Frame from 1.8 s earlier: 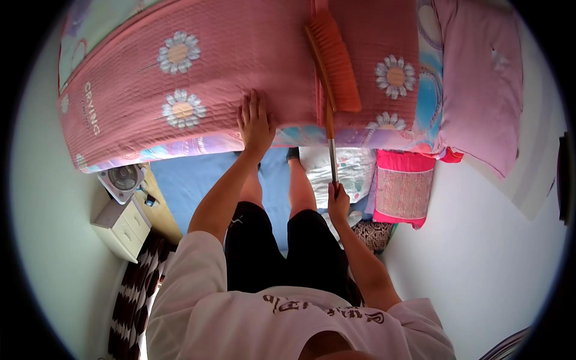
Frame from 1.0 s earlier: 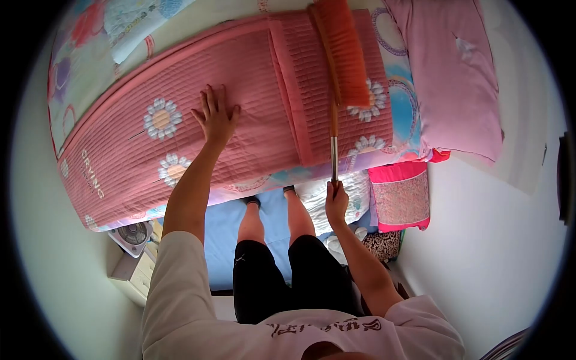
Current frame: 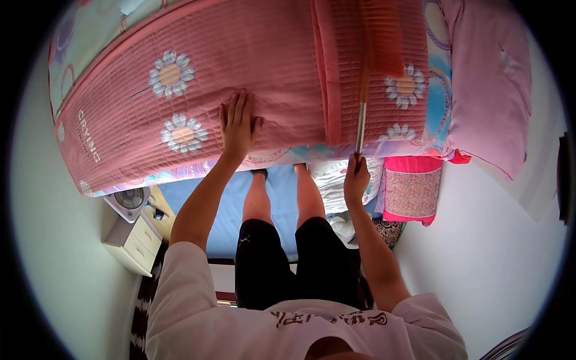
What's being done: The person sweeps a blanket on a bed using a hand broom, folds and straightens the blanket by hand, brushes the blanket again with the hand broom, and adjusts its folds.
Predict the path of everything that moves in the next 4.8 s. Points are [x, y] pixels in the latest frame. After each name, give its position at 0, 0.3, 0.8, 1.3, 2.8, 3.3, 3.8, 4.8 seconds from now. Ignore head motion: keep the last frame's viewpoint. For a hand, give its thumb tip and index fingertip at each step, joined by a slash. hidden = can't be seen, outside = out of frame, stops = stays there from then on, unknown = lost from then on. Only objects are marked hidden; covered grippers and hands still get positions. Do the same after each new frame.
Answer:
orange hand broom: [371, 63] [397, 71] [391, 75] [391, 102] [264, 80] [274, 54] [447, 46] [436, 51]
pink quilted daisy blanket: [239, 85] [239, 87] [243, 88] [262, 73] [209, 90] [221, 79] [255, 76] [243, 75]
left hand: [257, 117]/[252, 97] [253, 119]/[252, 112] [256, 122]/[257, 110] [263, 115]/[252, 97] [251, 182]/[247, 162] [247, 171]/[254, 167] [327, 148]/[317, 137] [345, 112]/[334, 108]
right hand: [352, 157]/[352, 163] [360, 158]/[357, 164] [361, 162]/[358, 168] [359, 187]/[360, 192] [268, 190]/[276, 193] [288, 185]/[294, 183] [435, 118]/[433, 121] [323, 19]/[338, 11]

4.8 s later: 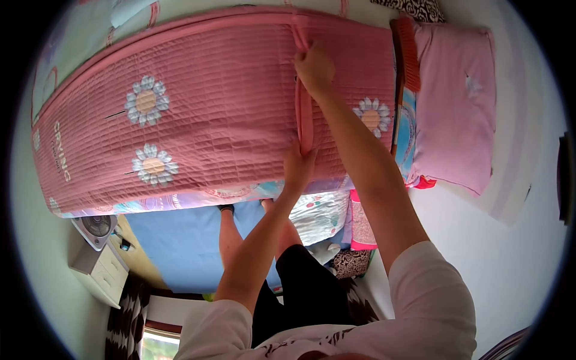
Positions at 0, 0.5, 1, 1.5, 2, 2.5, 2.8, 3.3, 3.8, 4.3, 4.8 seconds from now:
pink quilted daisy blanket: [216, 108] [195, 119] [195, 122] [200, 123] [198, 128] [194, 128] [193, 126] [202, 131] [200, 142] [189, 125] [187, 111]
left hand: [313, 148]/[302, 144] [236, 149]/[233, 153] [247, 167]/[243, 169] [251, 172]/[243, 172] [216, 171]/[208, 152] [215, 186]/[212, 168] [213, 183]/[212, 168] [253, 147]/[249, 136] [249, 165]/[240, 144] [202, 119]/[194, 107] [173, 59]/[170, 27]
right hand: [297, 57]/[312, 48] [226, 66]/[239, 50] [268, 172]/[272, 149] [272, 176]/[265, 156] [287, 167]/[280, 158] [279, 172]/[276, 160] [286, 165]/[286, 156] [267, 174]/[273, 157] [275, 163]/[278, 156] [262, 166]/[267, 157] [219, 120]/[234, 92]

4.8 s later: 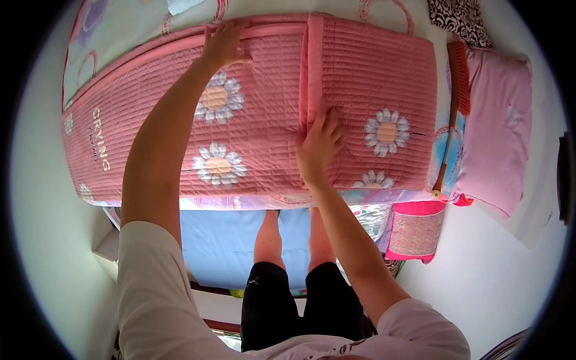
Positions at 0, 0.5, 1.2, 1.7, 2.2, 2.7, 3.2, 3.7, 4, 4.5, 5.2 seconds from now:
pink quilted daisy blanket: [256, 112] [251, 129] [220, 162] [202, 167] [200, 169] [205, 175] [216, 176] [242, 170] [284, 161] [299, 162] [256, 131]
left hand: [248, 58]/[245, 23] [235, 167]/[231, 162] [244, 259]/[249, 250] [236, 264]/[240, 256] [240, 264]/[243, 256] [236, 265]/[239, 252] [238, 261]/[243, 251] [212, 238]/[204, 208] [257, 180]/[265, 167] [298, 184]/[322, 158] [192, 151]/[182, 156]
right hand: [304, 129]/[324, 105] [363, 147]/[368, 120] [250, 198]/[240, 178] [221, 166]/[218, 161] [189, 175]/[183, 168] [232, 164]/[221, 140] [308, 168]/[324, 148] [379, 204]/[395, 193] [393, 232]/[413, 220] [386, 236]/[409, 224] [405, 186]/[422, 176]

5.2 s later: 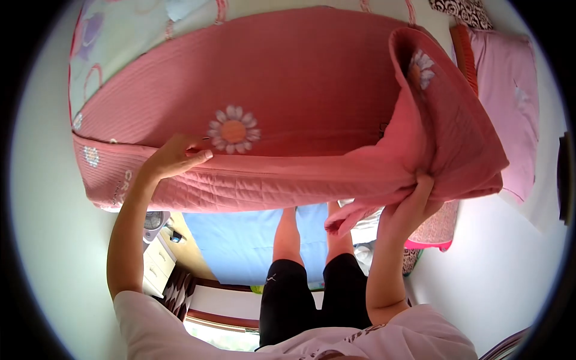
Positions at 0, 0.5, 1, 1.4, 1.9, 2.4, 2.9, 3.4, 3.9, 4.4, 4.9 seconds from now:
pink quilted daisy blanket: [275, 126] [256, 100] [268, 104] [273, 99] [307, 111] [393, 99] [384, 105] [423, 110] [391, 99] [392, 104] [423, 100]
left hand: [212, 149]/[202, 155] [175, 28]/[164, 39] [197, 39]/[190, 41] [270, 90]/[267, 81] [335, 92]/[320, 88] [349, 129]/[339, 106] [365, 164]/[368, 136] [356, 172]/[371, 153] unknown
right hand: [420, 169]/[435, 159] [349, 4]/[367, 1] [319, 14]/[343, 7] [310, 83]/[325, 48] [351, 116]/[358, 94] [530, 158]/[530, 157] [513, 161]/[515, 161] [515, 118]/[524, 114] [519, 119]/[525, 119] [514, 90]/[522, 90] [518, 85]/[521, 87]

